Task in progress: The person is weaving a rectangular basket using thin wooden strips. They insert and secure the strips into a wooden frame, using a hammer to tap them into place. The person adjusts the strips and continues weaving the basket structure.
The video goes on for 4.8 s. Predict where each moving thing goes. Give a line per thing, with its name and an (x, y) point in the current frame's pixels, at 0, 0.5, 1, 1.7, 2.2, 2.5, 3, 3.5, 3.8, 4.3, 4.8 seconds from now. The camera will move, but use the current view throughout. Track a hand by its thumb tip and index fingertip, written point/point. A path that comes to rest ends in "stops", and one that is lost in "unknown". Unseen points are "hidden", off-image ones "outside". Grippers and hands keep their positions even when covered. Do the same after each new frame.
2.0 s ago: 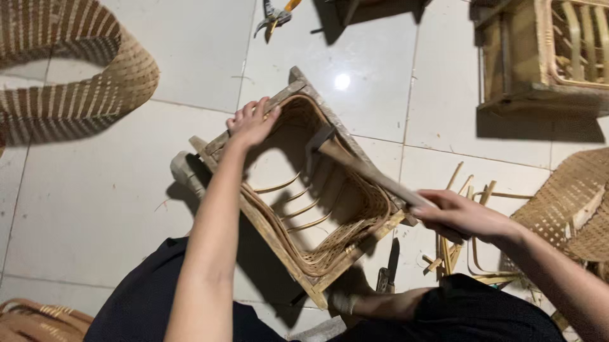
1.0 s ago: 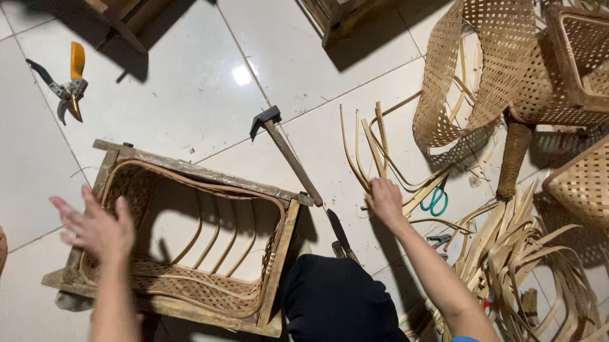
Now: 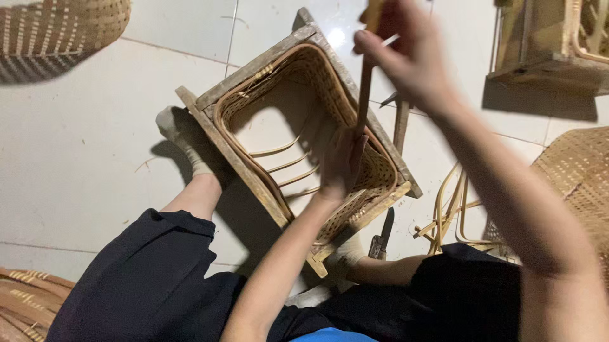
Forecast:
flat bamboo strip: (366, 81) (311, 89) (295, 89) hidden hidden hidden (302, 145) (308, 130) stops
flat bamboo strip: hidden hidden hidden hidden hidden hidden hidden (477, 141) (417, 50) (296, 85) (291, 92)
left hand: (358, 133)/(366, 136) (342, 156)/(348, 154) (334, 153)/(337, 157) (328, 155)/(327, 154) (330, 153)/(327, 151) (329, 155)/(325, 151) (322, 159)/(311, 153) (315, 139)/(309, 128) (354, 153)/(362, 136) (327, 157)/(326, 147) (320, 157)/(329, 153)
right hand: (363, 35)/(370, 18) (305, 88)/(309, 89) (305, 102)/(304, 83) (295, 122)/(293, 114) (287, 114)/(290, 112) (282, 115)/(286, 117) (441, 108)/(435, 106) (474, 137)/(482, 133) (410, 43)/(414, 31) (293, 86)/(297, 86) (286, 93)/(294, 98)

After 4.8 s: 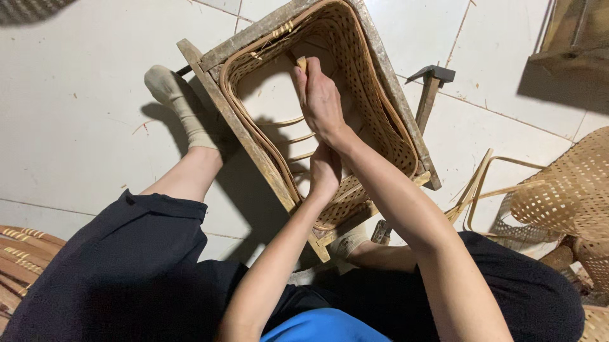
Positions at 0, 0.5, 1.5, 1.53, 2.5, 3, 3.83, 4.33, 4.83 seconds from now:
wooden frame with woven basket: (312, 116) (312, 116) (312, 116) (312, 116) (312, 116) (321, 139) (334, 122) (339, 117) (343, 108)
flat bamboo strip: (303, 66) (287, 66) hidden hidden (347, 91) stops
left hand: (328, 141)/(339, 136) (321, 134)/(322, 130) (307, 127)/(313, 121) (308, 128)/(313, 121) outside (269, 52)/(265, 40) (215, 98)/(204, 73) (205, 118)/(205, 101) (240, 99)/(225, 78)
right hand: (297, 68)/(306, 74) (302, 86)/(299, 70) (274, 89)/(277, 83) (274, 89)/(278, 84) (387, 204)/(378, 203) (373, 207)/(372, 197) (430, 149)/(439, 128) (417, 133)/(420, 118) (366, 114)/(356, 97)

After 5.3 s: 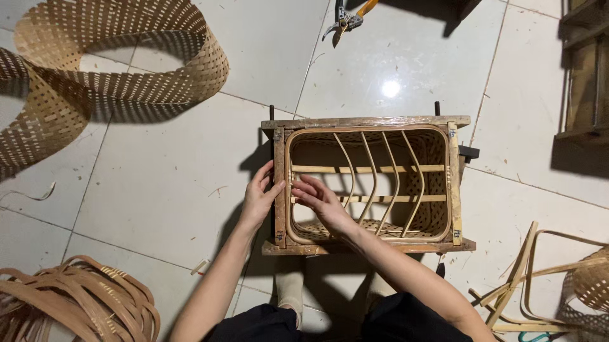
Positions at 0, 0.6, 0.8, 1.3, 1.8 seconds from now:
right hand: (304, 192)/(301, 176) (299, 205)/(296, 178) (299, 206)/(296, 178) (300, 204)/(298, 177) (304, 198)/(303, 177)

